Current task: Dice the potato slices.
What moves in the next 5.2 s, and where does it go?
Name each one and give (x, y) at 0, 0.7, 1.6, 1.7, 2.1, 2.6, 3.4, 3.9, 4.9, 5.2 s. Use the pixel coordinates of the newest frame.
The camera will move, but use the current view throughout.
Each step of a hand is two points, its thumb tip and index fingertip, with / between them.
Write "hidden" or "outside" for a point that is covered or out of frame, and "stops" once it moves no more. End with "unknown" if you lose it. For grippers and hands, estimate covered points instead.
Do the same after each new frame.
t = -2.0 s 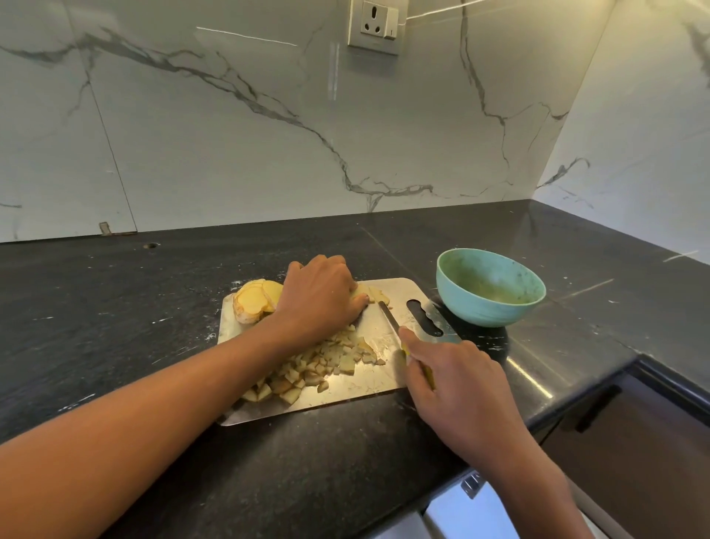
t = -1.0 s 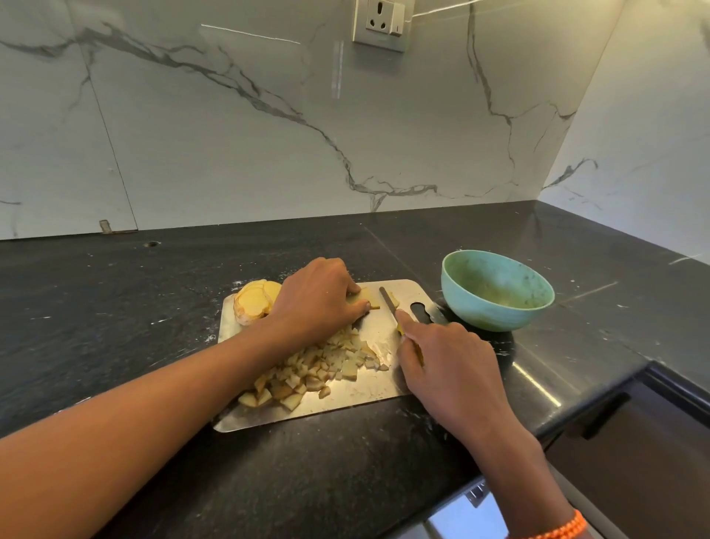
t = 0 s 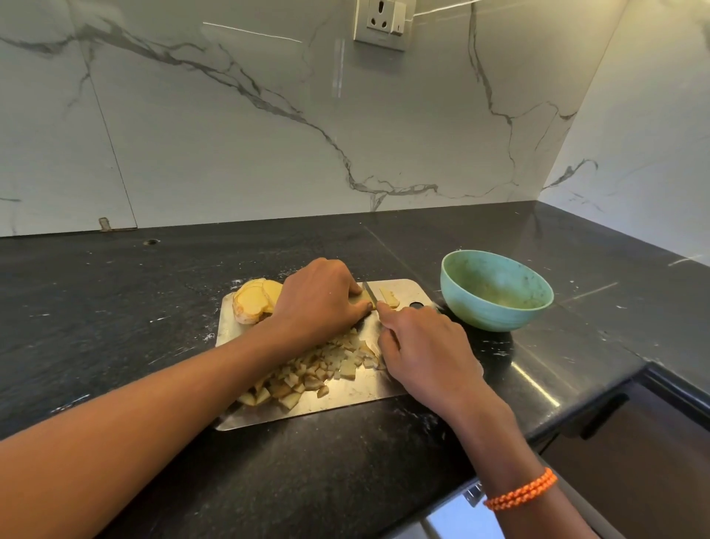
yellow-handled knife: (379, 313) (396, 340) (393, 313) (385, 316) (378, 315) (394, 338) (373, 316) (380, 324) (369, 319) (368, 317)
left hand: (374, 295)/(358, 287) (375, 293)/(353, 290) (372, 294)/(351, 290) (371, 294)/(347, 292) (369, 296)/(346, 294) (364, 292)/(344, 289) (362, 293)/(347, 287) (367, 296)/(355, 289) (353, 293)/(343, 283) (356, 293)/(346, 287)
right hand: (383, 318)/(374, 291) (401, 358)/(389, 318) (397, 316)/(391, 285) (392, 320)/(383, 288) (382, 324)/(374, 297) (400, 351)/(388, 312) (377, 322)/(368, 292) (387, 333)/(374, 302) (372, 322)/(363, 293) (370, 327)/(361, 298)

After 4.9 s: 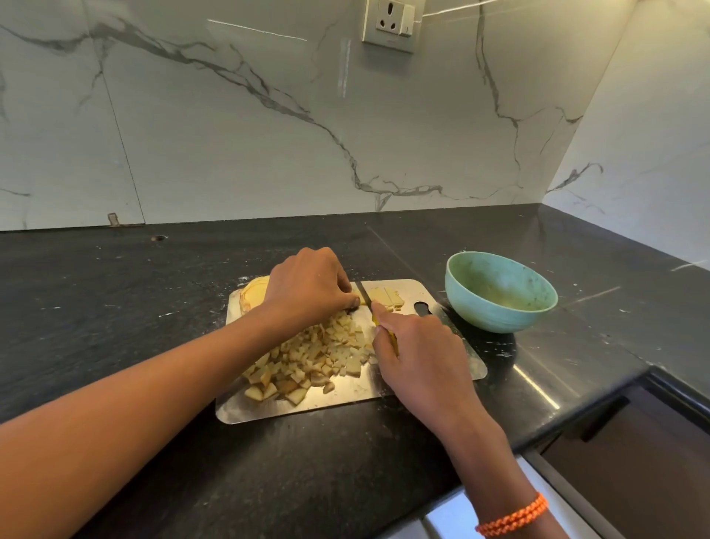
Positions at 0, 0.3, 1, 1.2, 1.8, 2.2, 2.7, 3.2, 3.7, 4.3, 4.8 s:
yellow-handled knife: (375, 318) (373, 316) (391, 342) (395, 315) (371, 316) (382, 331) (378, 315) (369, 319) (394, 348) (409, 320) (397, 323)
potato slice cut into strips: (376, 297) (376, 297) (380, 298) (371, 298) (377, 299) (378, 298) (374, 297) (373, 298) (376, 297) (369, 299) (357, 308)
left hand: (358, 292)/(348, 283) (361, 292)/(352, 286) (369, 292)/(354, 288) (363, 294)/(350, 284) (357, 291)/(348, 288) (362, 290)/(349, 290) (336, 274)/(338, 277) (341, 281)/(342, 281) (353, 289)/(345, 288) (335, 278)/(349, 283) (329, 277)/(349, 286)
right hand: (378, 321)/(369, 292) (375, 325)/(366, 298) (394, 351)/(384, 315) (398, 331)/(393, 293) (378, 325)/(367, 293) (386, 344)/(376, 306) (382, 326)/(373, 291) (377, 328)/(365, 299) (401, 363)/(387, 328) (418, 325)/(405, 299) (409, 330)/(399, 304)

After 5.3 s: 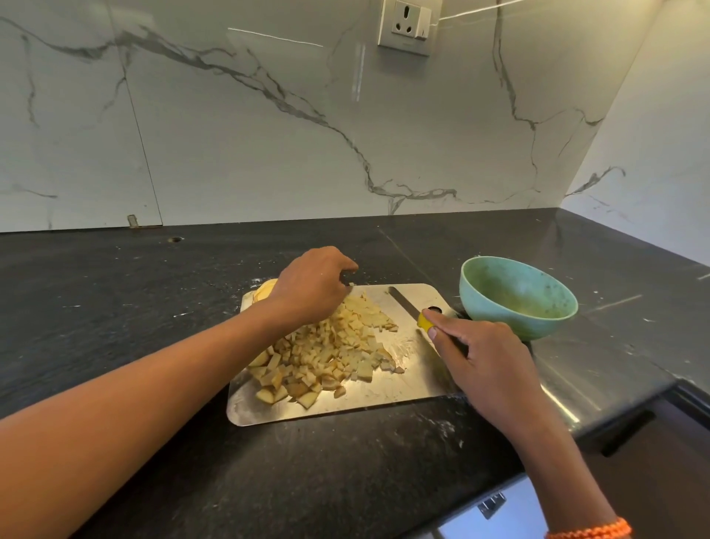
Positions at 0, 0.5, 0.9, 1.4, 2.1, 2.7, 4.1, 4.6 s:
yellow-handled knife: (423, 320) (413, 326) (412, 323) (402, 333) (408, 340) (386, 341) (396, 333) (395, 330)
potato slice cut into strips: (369, 313) (369, 313) (369, 313) (363, 319) (367, 322) (352, 326) hidden hidden
left hand: (339, 277)/(357, 262) (341, 279)/(361, 289) (345, 277)/(363, 286) (357, 283)/(358, 277) (369, 270)/(358, 290) (362, 265)/(351, 294) (331, 285)/(345, 283) (342, 293)/(346, 288)
right hand: (435, 327)/(425, 304) (425, 335)/(413, 308) (428, 338)/(417, 313) (417, 344)/(407, 320) (421, 349)/(412, 324) (400, 352)/(391, 326) (417, 346)/(407, 322) (422, 345)/(409, 321)

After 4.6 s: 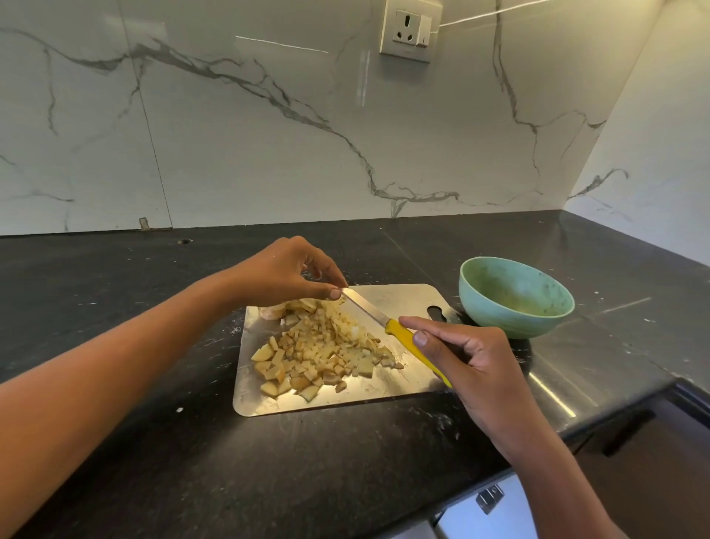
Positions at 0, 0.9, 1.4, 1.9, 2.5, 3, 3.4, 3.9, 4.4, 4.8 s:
yellow-handled knife: (394, 327) (397, 328) (403, 322) (424, 319) (406, 320) (404, 319) (401, 319) (399, 317) (411, 338) (419, 336)
round potato slice: hidden (299, 293) (309, 278) (375, 312) (376, 308) stops
left hand: (344, 292)/(347, 287) (313, 308)/(324, 287) (321, 298)/(335, 269) (386, 303)/(393, 276) (385, 308)/(372, 290) stops
right hand: (420, 341)/(407, 318) (420, 338)/(409, 318) (427, 330)/(416, 310) (442, 323)/(439, 304) (406, 330)/(404, 297) (405, 324)/(399, 293) (404, 326)/(395, 295) (399, 325)/(391, 295) (414, 353)/(405, 314) (421, 350)/(414, 313)

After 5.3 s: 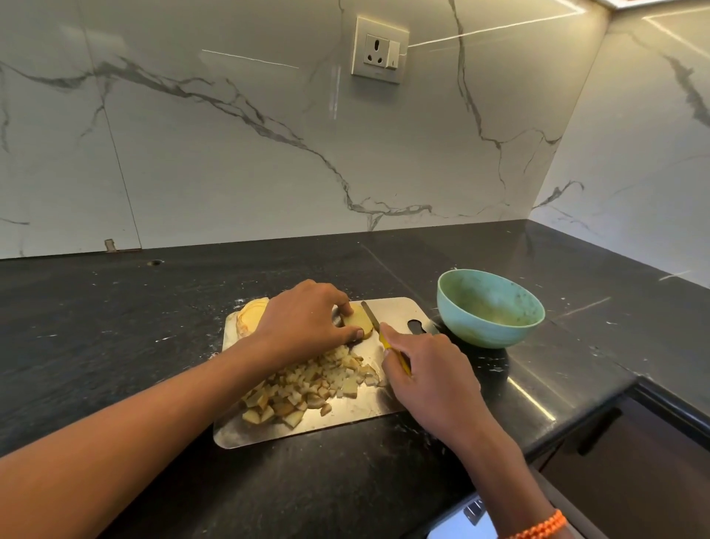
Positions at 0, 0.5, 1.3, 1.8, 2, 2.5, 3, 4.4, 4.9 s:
yellow-handled knife: (384, 339) (380, 338) (382, 341) (394, 343) (385, 334) (380, 335) (394, 352) (383, 347) (394, 342)
right hand: (386, 343)/(377, 314) (383, 346)/(374, 314) (385, 352)/(375, 316) (397, 353)/(387, 318) (387, 339)/(378, 310) (383, 343)/(372, 314) (398, 366)/(388, 327) (387, 364)/(376, 327) (398, 353)/(388, 321)

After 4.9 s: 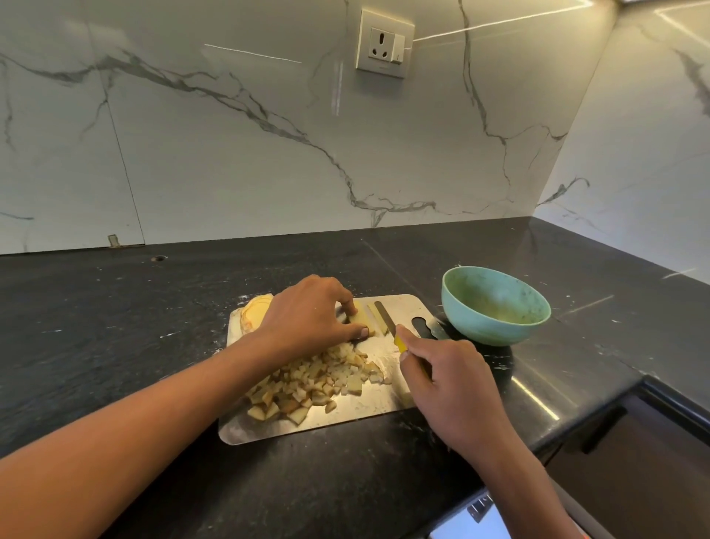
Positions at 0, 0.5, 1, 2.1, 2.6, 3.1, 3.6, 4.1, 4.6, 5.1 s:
yellow-handled knife: (398, 339) (375, 332) (378, 335) (373, 328) (378, 339) (398, 353) (371, 325) (368, 332) (394, 356) (377, 331)
right hand: (403, 350)/(393, 318) (376, 335)/(367, 308) (380, 347)/(368, 314) (375, 331)/(368, 302) (381, 350)/(369, 317) (403, 368)/(392, 332) (373, 331)/(366, 302) (372, 342)/(362, 313) (397, 376)/(386, 337) (380, 334)/(370, 306)

